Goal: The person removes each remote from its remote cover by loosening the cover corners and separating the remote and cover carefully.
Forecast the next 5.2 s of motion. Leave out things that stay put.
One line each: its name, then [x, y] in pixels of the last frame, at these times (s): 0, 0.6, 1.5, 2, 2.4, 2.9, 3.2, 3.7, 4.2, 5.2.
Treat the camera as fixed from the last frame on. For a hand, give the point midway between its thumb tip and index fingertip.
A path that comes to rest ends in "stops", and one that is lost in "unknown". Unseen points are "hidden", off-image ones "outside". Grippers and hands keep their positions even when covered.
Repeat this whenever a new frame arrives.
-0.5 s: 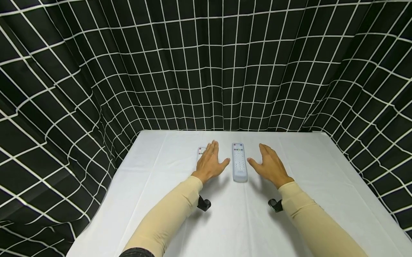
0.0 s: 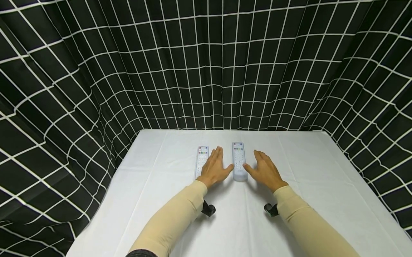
translucent silicone remote cover: [239, 162] [239, 162] [239, 162] [239, 162] [239, 160] [239, 157] [240, 157] [242, 155] [244, 154] [241, 160]
left hand: [231, 156] [233, 160] [241, 172] [237, 175] [238, 171] [239, 162] [239, 158] [241, 154] stops
right hand: [254, 157] [250, 163] [248, 172] [250, 174] [247, 170] [248, 161] [249, 160] [250, 156] stops

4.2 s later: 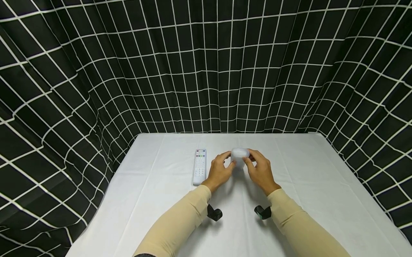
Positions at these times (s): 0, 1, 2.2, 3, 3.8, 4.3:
white remote control: [239, 156] [238, 161] [239, 167] [238, 173] [239, 180] [239, 184]
translucent silicone remote cover: [239, 156] [238, 161] [239, 167] [238, 173] [239, 180] [239, 184]
left hand: [238, 157] [238, 157] [238, 159] [238, 164] [238, 174] [238, 178]
right hand: [248, 155] [247, 155] [249, 158] [249, 164] [249, 171] [248, 176]

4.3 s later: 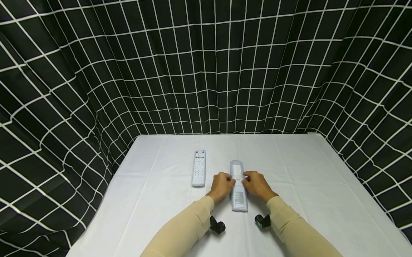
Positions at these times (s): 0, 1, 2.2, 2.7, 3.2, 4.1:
white remote control: [238, 186] [238, 186] [240, 179] [241, 175] stops
translucent silicone remote cover: [238, 185] [238, 186] [240, 178] [241, 173] stops
left hand: [237, 179] [235, 179] [239, 161] [239, 154] [240, 151] [243, 153]
right hand: [248, 177] [248, 176] [249, 157] [251, 151] stops

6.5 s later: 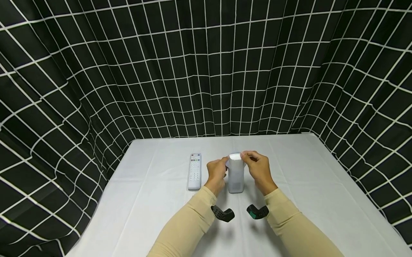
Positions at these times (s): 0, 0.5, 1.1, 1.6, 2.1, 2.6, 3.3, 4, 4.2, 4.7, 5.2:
translucent silicone remote cover: [236, 174] [235, 174] [235, 174] [235, 177] [235, 179] [235, 181] [235, 183] [236, 184] [236, 184] stops
left hand: [232, 162] [232, 162] [231, 164] [231, 168] [231, 172] [231, 175] [229, 180] [230, 182] [232, 177] [234, 173] [239, 174]

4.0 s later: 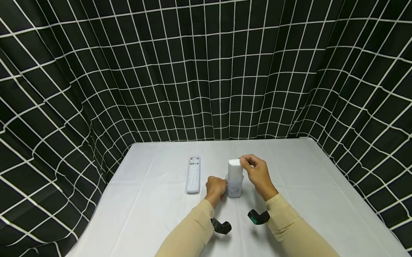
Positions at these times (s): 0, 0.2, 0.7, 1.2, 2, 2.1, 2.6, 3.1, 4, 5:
left hand: [229, 185] [230, 180] [233, 176] [237, 177] [243, 174] [244, 173] [241, 173] [241, 174] [237, 178] [234, 189]

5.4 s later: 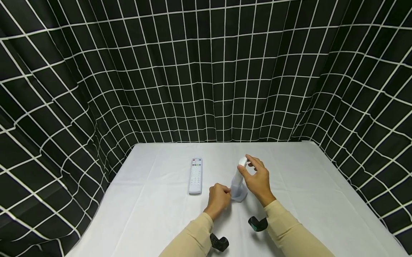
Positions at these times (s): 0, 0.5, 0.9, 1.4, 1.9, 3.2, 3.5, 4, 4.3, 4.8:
white remote control: [238, 178] [238, 179] [238, 178] [239, 178] [239, 178] [239, 177] [238, 173] stops
translucent silicone remote cover: [238, 190] [238, 191] [238, 190] [239, 190] [240, 189] [238, 188] [236, 182] [224, 165] [223, 161] [228, 157]
left hand: [234, 193] [234, 195] [236, 192] [238, 182] [239, 184] [240, 181] [239, 179] [232, 170] stops
right hand: [246, 161] [244, 162] [245, 161] [247, 161] [244, 164] [246, 165] [247, 165] [249, 168] [248, 170] [246, 173]

